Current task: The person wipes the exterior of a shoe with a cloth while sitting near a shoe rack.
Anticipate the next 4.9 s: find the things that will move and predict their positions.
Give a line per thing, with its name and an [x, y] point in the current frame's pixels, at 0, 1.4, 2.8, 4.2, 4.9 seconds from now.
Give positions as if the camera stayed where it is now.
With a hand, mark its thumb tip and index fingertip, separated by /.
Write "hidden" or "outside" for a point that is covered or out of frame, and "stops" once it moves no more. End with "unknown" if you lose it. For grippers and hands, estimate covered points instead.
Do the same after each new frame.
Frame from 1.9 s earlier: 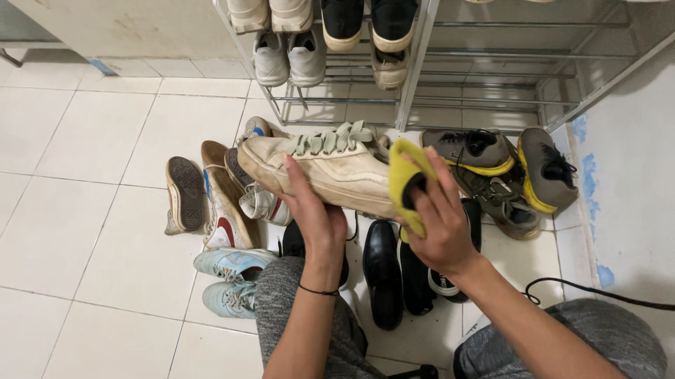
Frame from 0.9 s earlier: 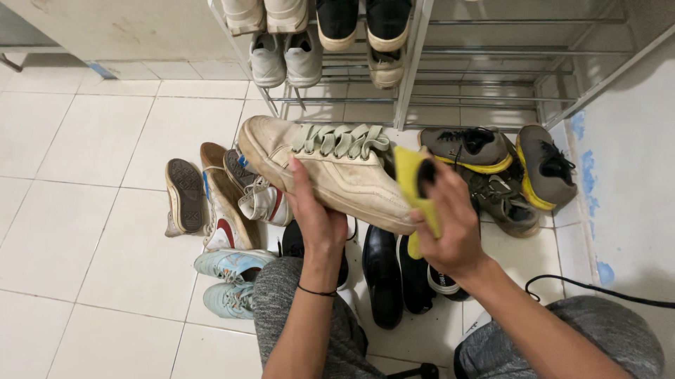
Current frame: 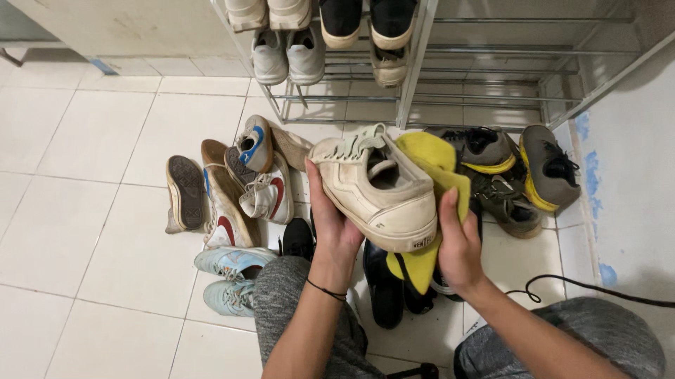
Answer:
off-white lace-up sneaker: [371, 187] [369, 171] [359, 160] [354, 165] [365, 148]
yellow cleaning cloth with black cuff: [438, 195] [411, 175] [368, 195] [391, 187] [373, 190]
left hand: [307, 162]/[344, 144] [334, 161]/[368, 149] [333, 168]/[364, 156] [326, 167]/[352, 154] [331, 162]/[365, 156]
right hand: [452, 201]/[426, 188] [405, 183]/[403, 164] [379, 221]/[372, 209] [388, 195]/[382, 188] [368, 220]/[371, 207]

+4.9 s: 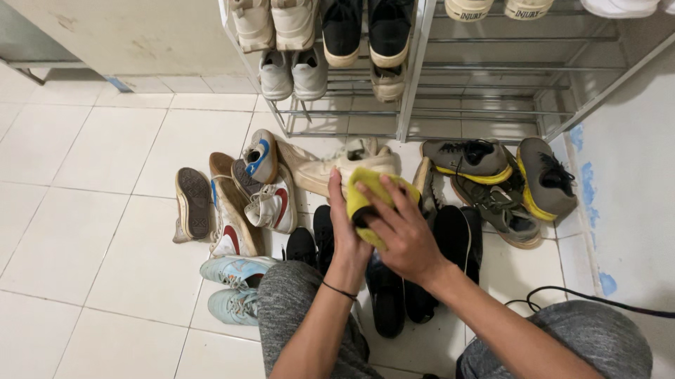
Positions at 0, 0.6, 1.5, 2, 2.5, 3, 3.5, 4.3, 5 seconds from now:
off-white lace-up sneaker: [364, 161] [354, 166] [420, 223] [379, 211] [373, 184] [402, 236] [384, 225] [392, 227] [391, 205]
yellow cleaning cloth with black cuff: [371, 200] [433, 192] [465, 161] [389, 191] [388, 222] [421, 150] [392, 186] [429, 156] [383, 236]
left hand: [331, 174]/[364, 169] [361, 180]/[364, 164] [420, 221]/[396, 164] [367, 176]/[351, 158] [355, 160]/[336, 146] [390, 182]/[381, 168] [361, 173]/[392, 174] [381, 182]/[396, 176] [372, 176]/[384, 172]
right hand: [367, 229]/[370, 217] [404, 197]/[414, 167] [467, 150]/[436, 151] [393, 215]/[396, 199] [380, 258]/[391, 240] [420, 168]/[414, 139] [401, 205]/[388, 178] [428, 183]/[436, 142] [385, 269]/[408, 262]

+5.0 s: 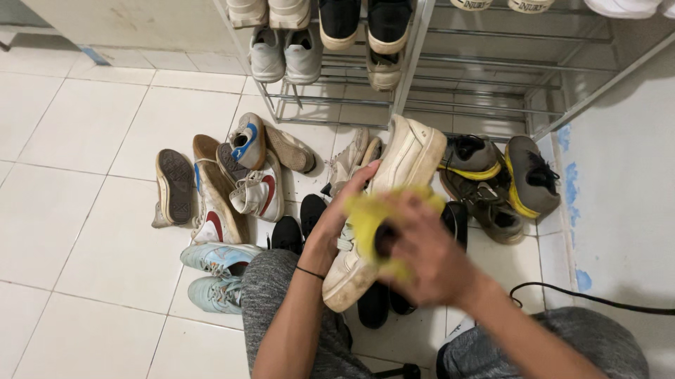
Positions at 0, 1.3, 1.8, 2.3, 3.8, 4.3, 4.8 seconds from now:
off-white lace-up sneaker: [388, 195] [393, 198] [397, 194] [392, 229] [355, 178] [349, 179] [342, 168]
yellow cleaning cloth with black cuff: [382, 226] [389, 246] [393, 215] [420, 177] [432, 206] [404, 203] [382, 214]
left hand: [371, 164]/[383, 161] [368, 159]/[378, 155] [369, 160]/[381, 162] [381, 164]/[394, 169] [314, 162]/[333, 147] [312, 153]/[343, 140] [311, 151]/[333, 142]
right hand: [383, 260]/[404, 253] [368, 293]/[372, 266] [386, 240]/[389, 215] [412, 202]/[413, 187] [421, 195]/[408, 185] [400, 207]/[391, 194] [371, 248]/[387, 236]

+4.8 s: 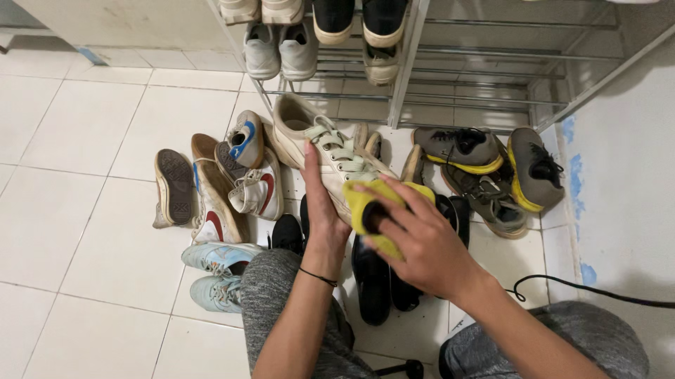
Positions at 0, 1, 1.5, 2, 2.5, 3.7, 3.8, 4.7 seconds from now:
off-white lace-up sneaker: [337, 163] [333, 163] [343, 173] [349, 176] [339, 171] [417, 142] [412, 164] [395, 211]
yellow cleaning cloth with black cuff: [378, 211] [370, 211] [400, 197] [411, 210] [366, 225] [482, 169] [482, 172] [420, 143]
left hand: [305, 148]/[328, 137] [299, 151]/[307, 143] [301, 150]/[336, 134] [297, 154]/[333, 137] [288, 161]/[336, 145] [350, 171]/[353, 172] [333, 160]/[336, 157] [394, 180]/[375, 159]
right hand: [366, 245]/[384, 233] [359, 252]/[366, 229] [395, 200]/[386, 189] [433, 203]/[404, 183] [345, 254]/[348, 234] [513, 126]/[488, 117] [503, 127]/[482, 122] [414, 167]/[420, 148]

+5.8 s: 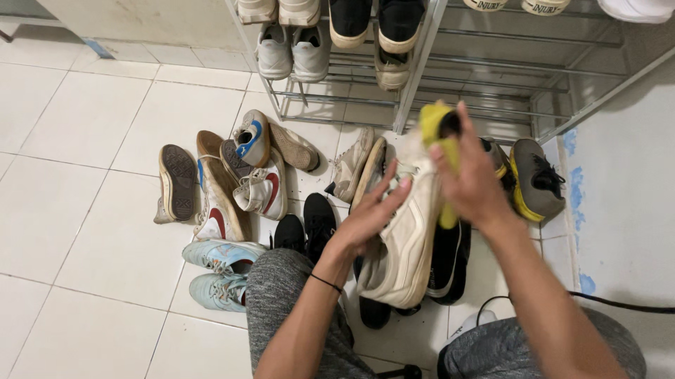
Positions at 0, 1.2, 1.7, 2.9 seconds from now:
off-white lace-up sneaker: [406, 223] [373, 176] [384, 187] [386, 195]
yellow cleaning cloth with black cuff: [441, 142] [386, 210] [391, 195] [409, 184]
left hand: [404, 179]/[390, 157] [360, 156]/[345, 144] [371, 167]/[354, 149] [357, 157]/[378, 152]
right hand: [433, 153]/[434, 118] [378, 240]/[387, 222] [383, 219]/[384, 185] [410, 200]/[397, 184]

